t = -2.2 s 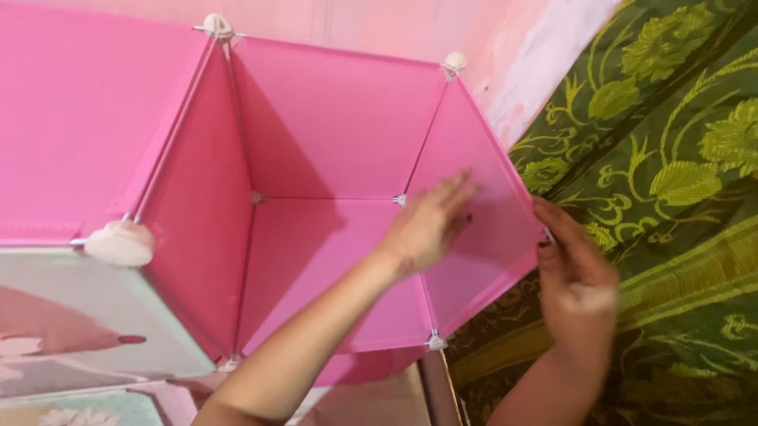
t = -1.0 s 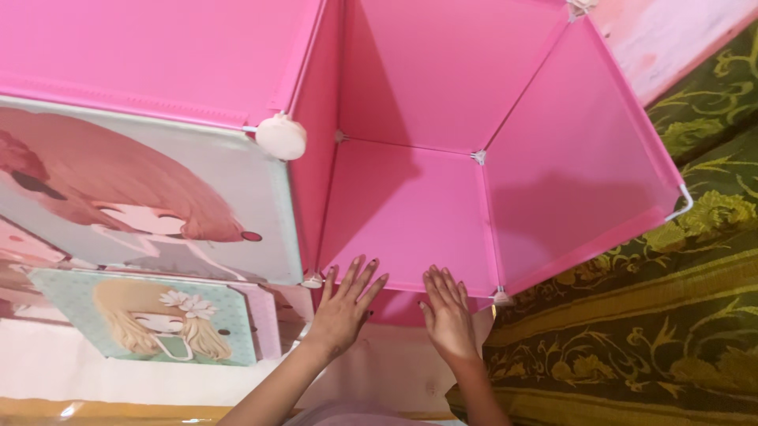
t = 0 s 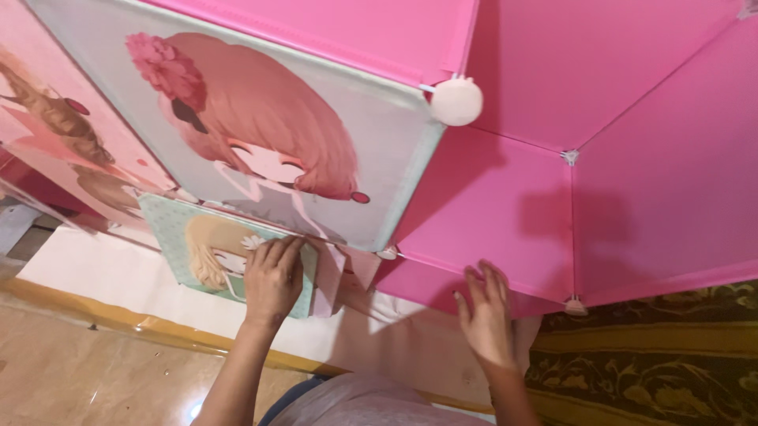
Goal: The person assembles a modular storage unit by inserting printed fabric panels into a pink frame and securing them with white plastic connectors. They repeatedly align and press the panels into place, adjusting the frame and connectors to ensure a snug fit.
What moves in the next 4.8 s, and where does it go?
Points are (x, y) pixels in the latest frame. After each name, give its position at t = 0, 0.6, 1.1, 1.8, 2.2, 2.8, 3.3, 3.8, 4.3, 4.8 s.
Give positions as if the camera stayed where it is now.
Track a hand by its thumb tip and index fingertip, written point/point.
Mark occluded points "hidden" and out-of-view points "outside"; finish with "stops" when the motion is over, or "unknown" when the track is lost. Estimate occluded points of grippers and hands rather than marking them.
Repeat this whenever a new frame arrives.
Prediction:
pink panel with brown-haired girl print: (327, 279) (327, 279) (320, 275) (351, 290) (385, 300) (437, 303) (478, 298) (494, 303) (522, 305) (629, 273)
mint green panel with blonde girl print: (231, 260) (231, 253) (225, 253) (220, 252) (231, 254) (245, 276) stops
left hand: (295, 259)/(300, 237) (264, 248)/(272, 220) (261, 246)/(267, 224) (263, 247)/(266, 226) (269, 246)/(273, 228) (317, 264)/(336, 249) (355, 262)/(363, 277) (363, 262)/(368, 284) (388, 259)/(393, 249) (453, 179)/(464, 130)
right hand: (458, 293)/(468, 268) (342, 285)/(340, 261) (330, 265)/(333, 237) (412, 291)/(408, 283) (470, 313)/(467, 305) (563, 312)/(558, 303) (621, 305)/(624, 293) (569, 299)/(582, 277) (611, 286)/(609, 284) outside

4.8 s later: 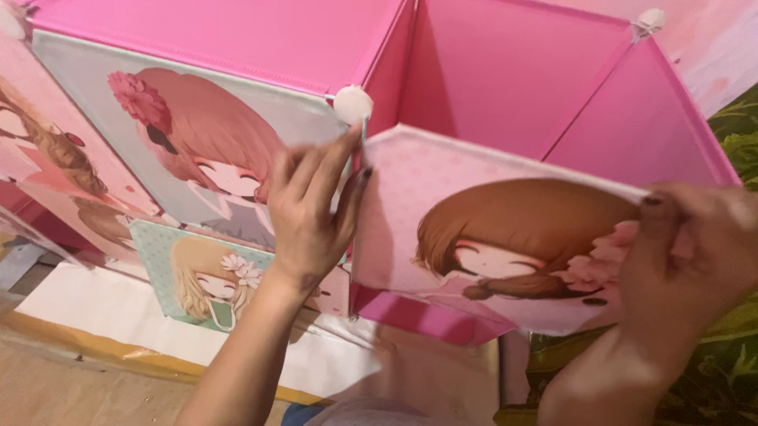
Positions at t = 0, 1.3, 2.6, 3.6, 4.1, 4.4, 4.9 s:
pink panel with brown-haired girl print: (512, 243) (502, 218) (505, 229) (500, 232) (490, 234) (490, 231) (490, 227)
left hand: (361, 170)/(353, 125) (392, 99)/(383, 94) (373, 116)/(368, 84) (362, 142)/(366, 99) (365, 137)/(359, 128) (362, 134)/(368, 117) (335, 121)/(371, 97)
right hand: (659, 210)/(655, 205) (627, 190)/(624, 186) (526, 171)/(540, 158) (407, 156)/(406, 119) (484, 167)/(521, 149) (485, 164)/(519, 164) (481, 170)/(520, 172)

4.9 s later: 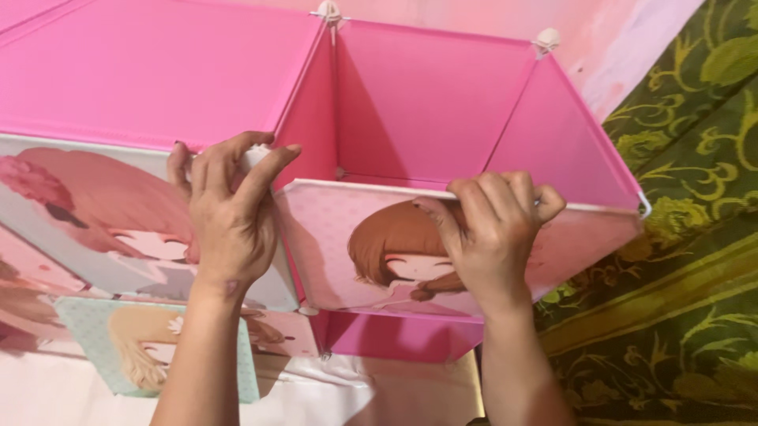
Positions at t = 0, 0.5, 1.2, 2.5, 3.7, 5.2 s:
pink panel with brown-haired girl print: (436, 254) (436, 248) (438, 248) (434, 253) (449, 264) (440, 253)
left hand: (264, 178)/(294, 150) (295, 189)/(305, 151) (343, 174)/(343, 181) (267, 169)/(274, 152) (252, 170)/(272, 153) (268, 172)/(266, 144)
right hand: (417, 200)/(453, 195) (416, 192)/(453, 188) (419, 193)/(461, 188) (345, 217)/(315, 180) (339, 202)/(302, 182) (326, 205)/(287, 178)

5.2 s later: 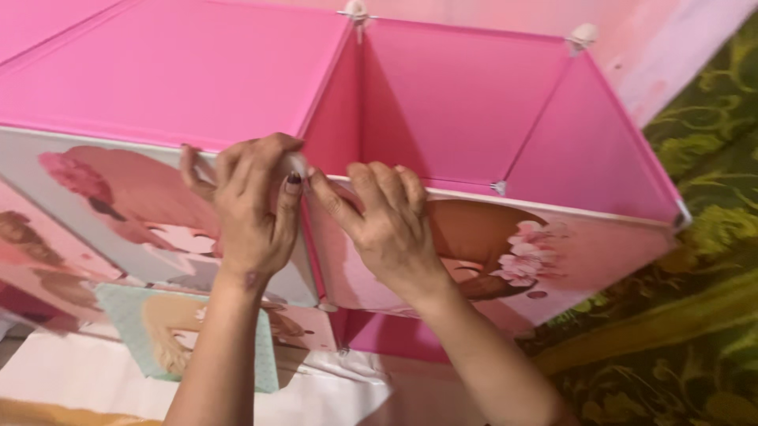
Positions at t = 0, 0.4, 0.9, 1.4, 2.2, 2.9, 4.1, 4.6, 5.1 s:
pink panel with brown-haired girl print: (468, 258) (457, 268) (457, 263) (454, 264) (454, 261) (449, 256) (449, 262) (443, 255) (441, 262)
left hand: (298, 170)/(297, 142) (336, 183)/(330, 148) (331, 171)/(338, 174) (331, 170)/(341, 172) (358, 179)/(339, 166) (347, 176)/(352, 163) (344, 177)/(336, 176) (383, 175)/(380, 152) (635, 268)/(709, 233)
right hand: (353, 204)/(316, 176) (486, 236)/(542, 207) (603, 288)/(621, 281) (605, 286)/(622, 281) (577, 298)/(592, 297) (576, 292)/(590, 289) (587, 292)/(599, 287) (588, 285)/(595, 275) (586, 300)/(593, 294)

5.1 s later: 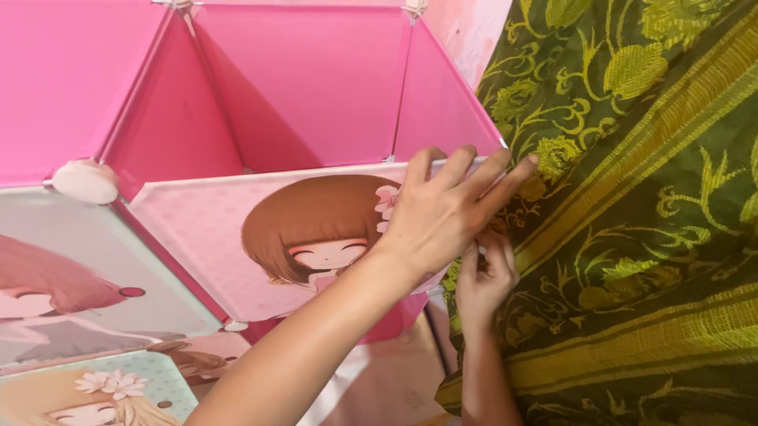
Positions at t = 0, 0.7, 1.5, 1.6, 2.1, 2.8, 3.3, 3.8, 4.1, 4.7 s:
left hand: (485, 198)/(526, 151) (493, 173)/(506, 139) (484, 178)/(509, 150) (484, 176)/(509, 150) (482, 173)/(507, 150) (486, 164)/(503, 146) (490, 166)/(501, 153) (498, 168)/(497, 153) (508, 164)/(493, 153) (510, 168)/(492, 159)
right hand: (471, 241)/(475, 234) (470, 242)/(473, 229) (470, 244)/(473, 231) (467, 247)/(471, 235) (460, 251)/(462, 247) (438, 278)/(438, 269) (439, 276)/(440, 262) (437, 279)/(438, 265) (439, 278)/(439, 263) (439, 280)/(440, 271)

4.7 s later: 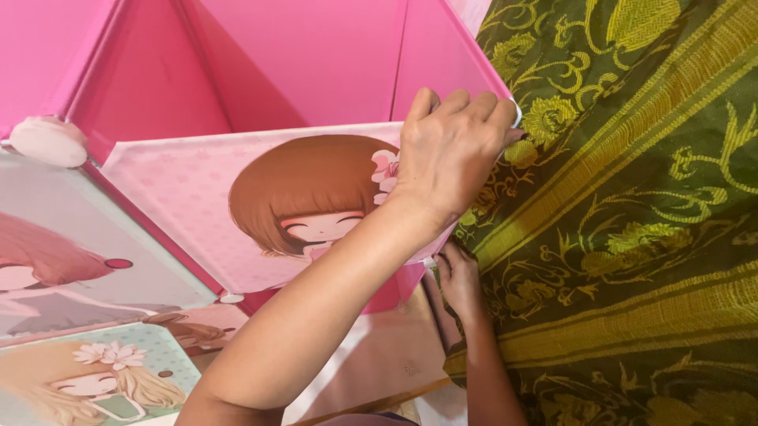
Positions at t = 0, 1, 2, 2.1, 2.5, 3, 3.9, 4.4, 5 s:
pink panel with brown-haired girl print: (317, 209) (313, 213) (337, 205) (343, 203) (355, 200) (372, 183) (379, 177) stops
mint green panel with blonde girl print: (90, 381) (90, 381) (90, 381) (90, 381) (90, 381) (90, 381) (64, 368) (85, 350) (85, 352)
left hand: (514, 133)/(495, 125) (511, 134)/(490, 124) (222, 140)/(201, 122) (223, 142)/(204, 123) (234, 161)/(212, 122) (261, 199)/(234, 139) (122, 324)/(95, 297) (114, 325)/(108, 295) (112, 329)/(101, 300)
right hand: (438, 255)/(439, 246) (428, 255)/(437, 230) (464, 166)/(483, 131) (465, 148)/(481, 102) (435, 141)/(453, 99) (380, 174)/(434, 109) (162, 343)/(128, 319) (151, 328)/(134, 298) (146, 327)/(123, 301)

